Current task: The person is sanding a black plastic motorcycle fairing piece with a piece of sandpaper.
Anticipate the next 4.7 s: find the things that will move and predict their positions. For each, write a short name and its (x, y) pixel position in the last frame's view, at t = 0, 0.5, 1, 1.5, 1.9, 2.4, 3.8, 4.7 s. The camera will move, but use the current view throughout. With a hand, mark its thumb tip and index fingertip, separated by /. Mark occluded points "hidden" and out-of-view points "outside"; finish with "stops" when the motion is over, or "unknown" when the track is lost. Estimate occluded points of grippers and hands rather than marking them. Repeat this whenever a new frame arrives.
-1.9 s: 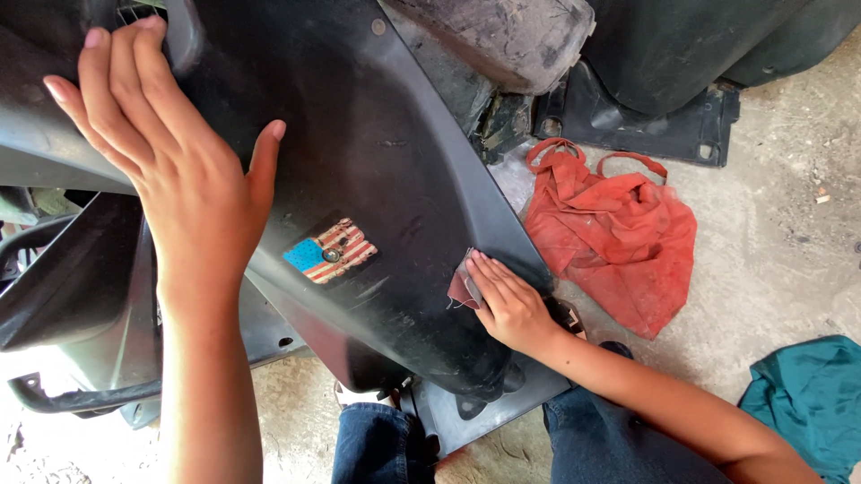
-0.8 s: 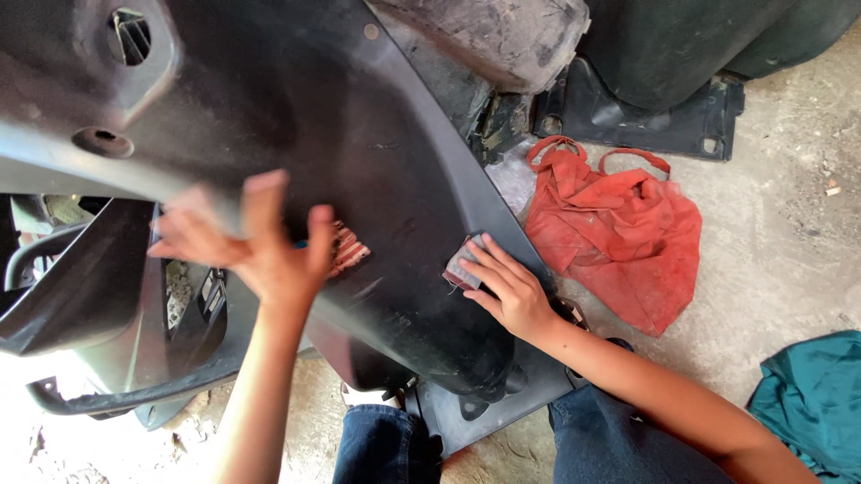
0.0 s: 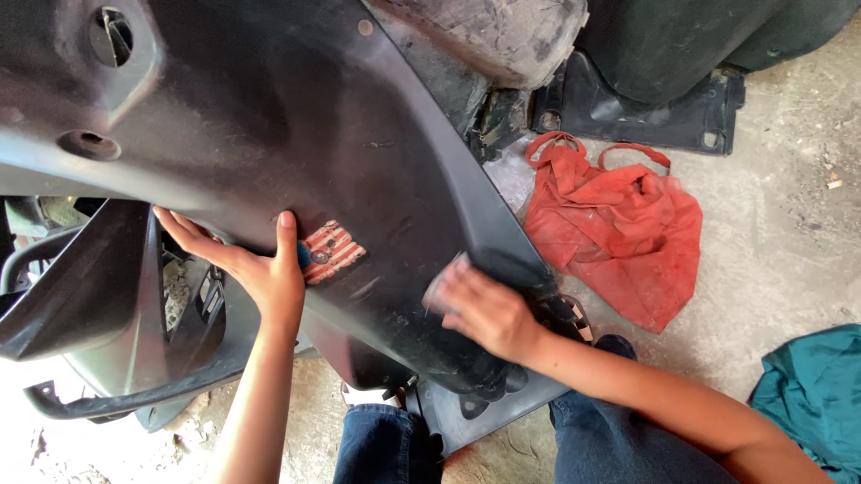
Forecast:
folded piece of sandpaper: (447, 285) (446, 269) (439, 239) (417, 239) (432, 203) (421, 192) (401, 185) (407, 215)
left hand: (292, 216)/(160, 221) (303, 214)/(164, 221) (304, 215)/(163, 220) (291, 215)/(165, 223) (300, 218)/(168, 221) (302, 222)/(168, 225) (304, 222)/(169, 224) (209, 240)/(169, 215)
right hand: (453, 304)/(453, 270) (440, 315)/(433, 286) (440, 264)/(442, 230) (417, 277)/(412, 241) (428, 248)/(422, 211) (425, 213)/(422, 179) (407, 211)/(402, 171) (409, 250)/(399, 214)

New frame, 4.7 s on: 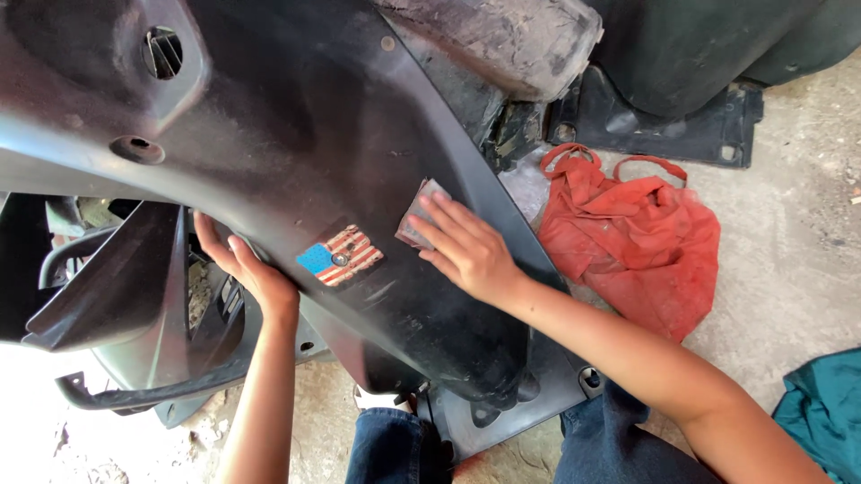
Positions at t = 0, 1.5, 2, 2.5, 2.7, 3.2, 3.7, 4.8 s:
folded piece of sandpaper: (422, 216) (397, 172) (414, 140) (378, 168) (400, 126) (370, 148) (374, 107) (323, 84)
left hand: (234, 238)/(197, 214) (244, 253)/(230, 223) (291, 254)/(228, 223) stops
right hand: (424, 251)/(415, 215) (397, 208)/(390, 174) (415, 158)/(406, 131) (388, 192)/(373, 162) (404, 138)/(394, 116) (382, 168)/(367, 145) (376, 128)/(364, 100) (336, 105)/(318, 74)

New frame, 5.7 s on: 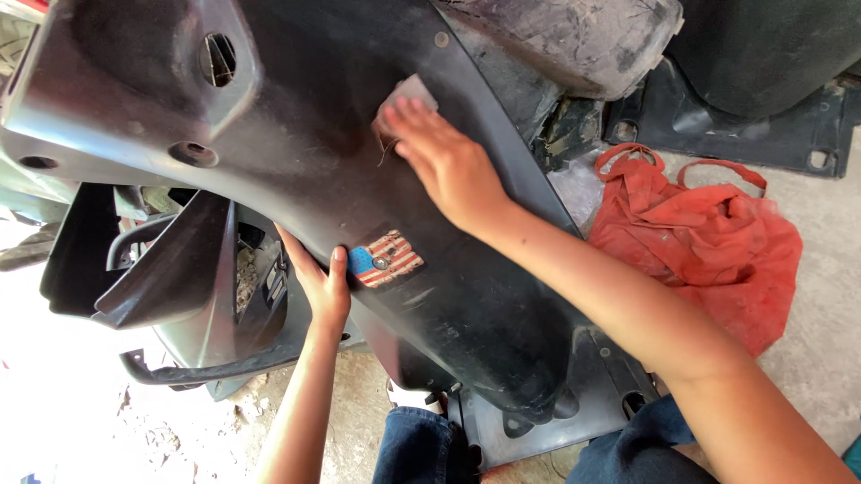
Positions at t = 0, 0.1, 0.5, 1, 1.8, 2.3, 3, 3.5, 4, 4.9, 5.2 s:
folded piece of sandpaper: (405, 110) (401, 121) (408, 142) (411, 192) (375, 175) (409, 216) (451, 186) (433, 262) (441, 247) (435, 249) (450, 259)
right hand: (402, 165)/(381, 124) (399, 160)/(389, 117) (409, 182)/(397, 139) (411, 230)/(396, 193) (367, 228)/(350, 185) (403, 264)/(385, 232) (444, 220)/(436, 185) (435, 296)/(417, 269) (436, 289)/(418, 264) (431, 304)/(410, 279) (450, 291)/(438, 265)

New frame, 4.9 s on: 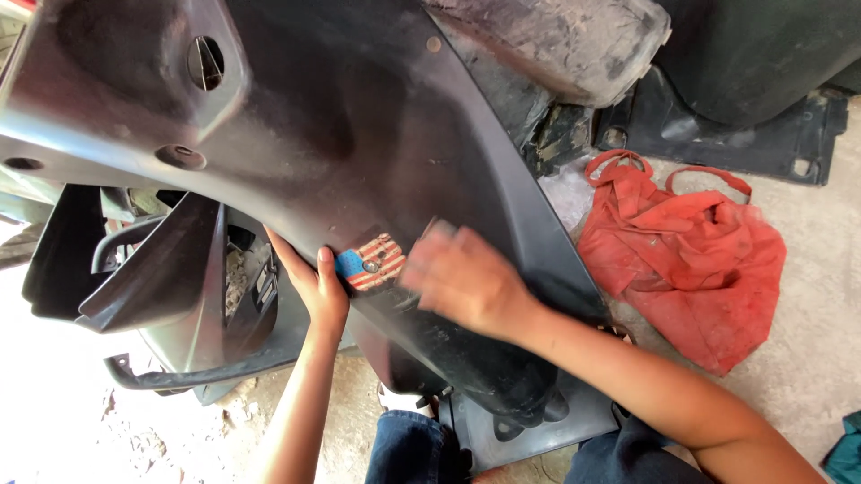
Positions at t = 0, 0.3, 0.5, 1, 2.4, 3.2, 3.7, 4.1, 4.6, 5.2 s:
black plastic fairing with flag sticker: (369, 186) (370, 187) (372, 187) (372, 187) (373, 183) (370, 184) (371, 189) (311, 175) (308, 164) (301, 164)
folded piece of sandpaper: (429, 251) (444, 261) (481, 206) (477, 231) (508, 268) (500, 299) (520, 286) (508, 252) (489, 214) (471, 248)
left hand: (326, 246)/(267, 223) (328, 248)/(267, 224) (328, 249)/(270, 223) (328, 248)/(269, 224) (330, 248)/(268, 222) (328, 247)/(267, 222) (309, 279)/(290, 243) (264, 273)/(265, 238) (265, 272)/(233, 247) (359, 244)/(238, 222)
right hand: (424, 306)/(404, 281) (444, 294)/(432, 267) (458, 260)/(456, 244) (471, 261)/(468, 232) (500, 299)/(508, 264) (501, 315)/(511, 288) (522, 314)/(530, 271) (511, 284)/(519, 238) (490, 243)/(492, 202) (467, 279)/(463, 246)

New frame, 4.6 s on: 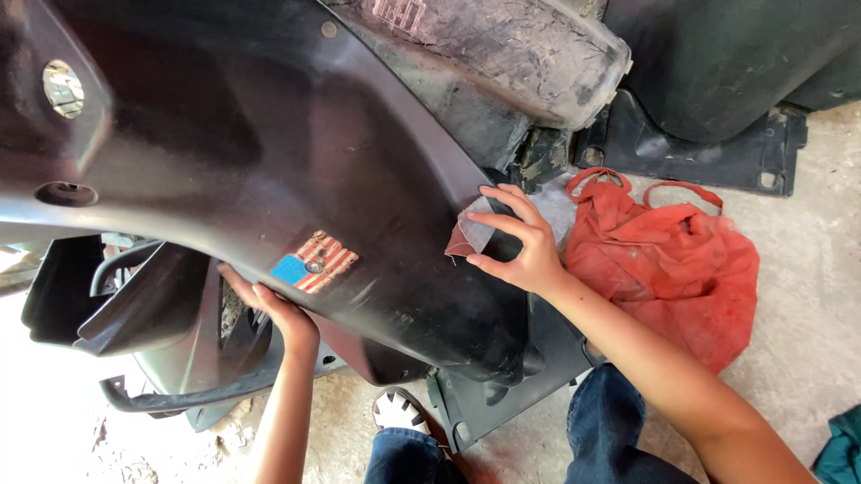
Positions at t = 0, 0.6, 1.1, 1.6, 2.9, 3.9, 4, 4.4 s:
folded piece of sandpaper: (470, 230) (453, 264) (443, 308) (471, 274) (487, 286) (473, 274) (477, 275) (495, 265)
left hand: (253, 292)/(223, 267) (344, 262)/(224, 243) (361, 260)/(235, 240) (373, 258)/(245, 233) (197, 186)/(41, 176) (237, 172)/(24, 117) (233, 172)/(20, 120) (229, 160)/(10, 96)
right hand: (472, 258)/(472, 218) (451, 294)/(445, 262) (443, 334)/(435, 306) (464, 324)/(453, 300) (491, 315)/(482, 294) (478, 295)/(465, 271) (484, 290)/(467, 275) (502, 294)/(481, 267)

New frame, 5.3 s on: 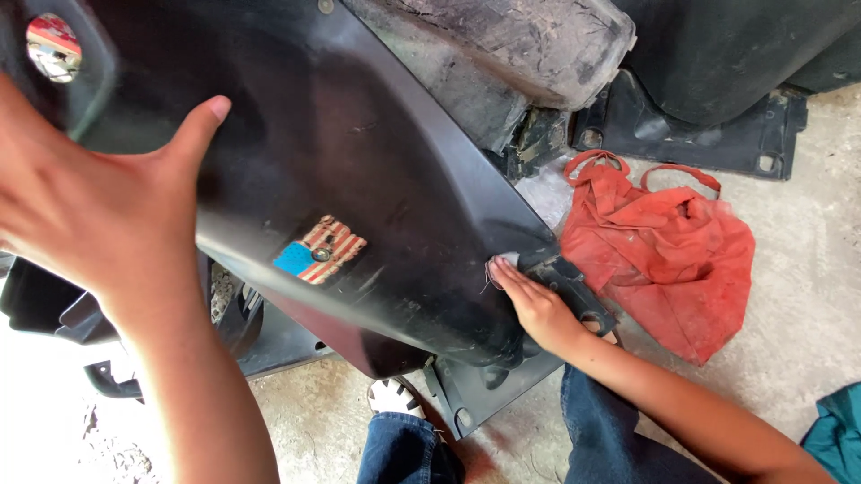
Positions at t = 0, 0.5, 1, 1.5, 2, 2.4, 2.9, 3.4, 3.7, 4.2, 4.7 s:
folded piece of sandpaper: (502, 269) (482, 288) (513, 276) (493, 280) (515, 286) (501, 300) (516, 291) (499, 273) (505, 264) (500, 274) (513, 277)
left hand: (204, 151)/(6, 98) (198, 156)/(55, 146) (212, 149)/(63, 143) (204, 146)/(70, 150) (200, 147)/(61, 146) (191, 143)/(79, 165) (203, 145)/(76, 153) (203, 147)/(79, 154) (214, 143)/(78, 144) (206, 142)/(80, 144) (220, 139)/(84, 144)
right hand: (514, 296)/(489, 273) (507, 309)/(483, 284) (522, 301)/(510, 272) (510, 299)/(499, 271) (529, 311)/(513, 281) (525, 320)/(510, 292) (525, 318)/(513, 291) (515, 296)/(504, 266) (515, 285)/(507, 257) (513, 292)/(503, 263) (522, 303)/(512, 274)

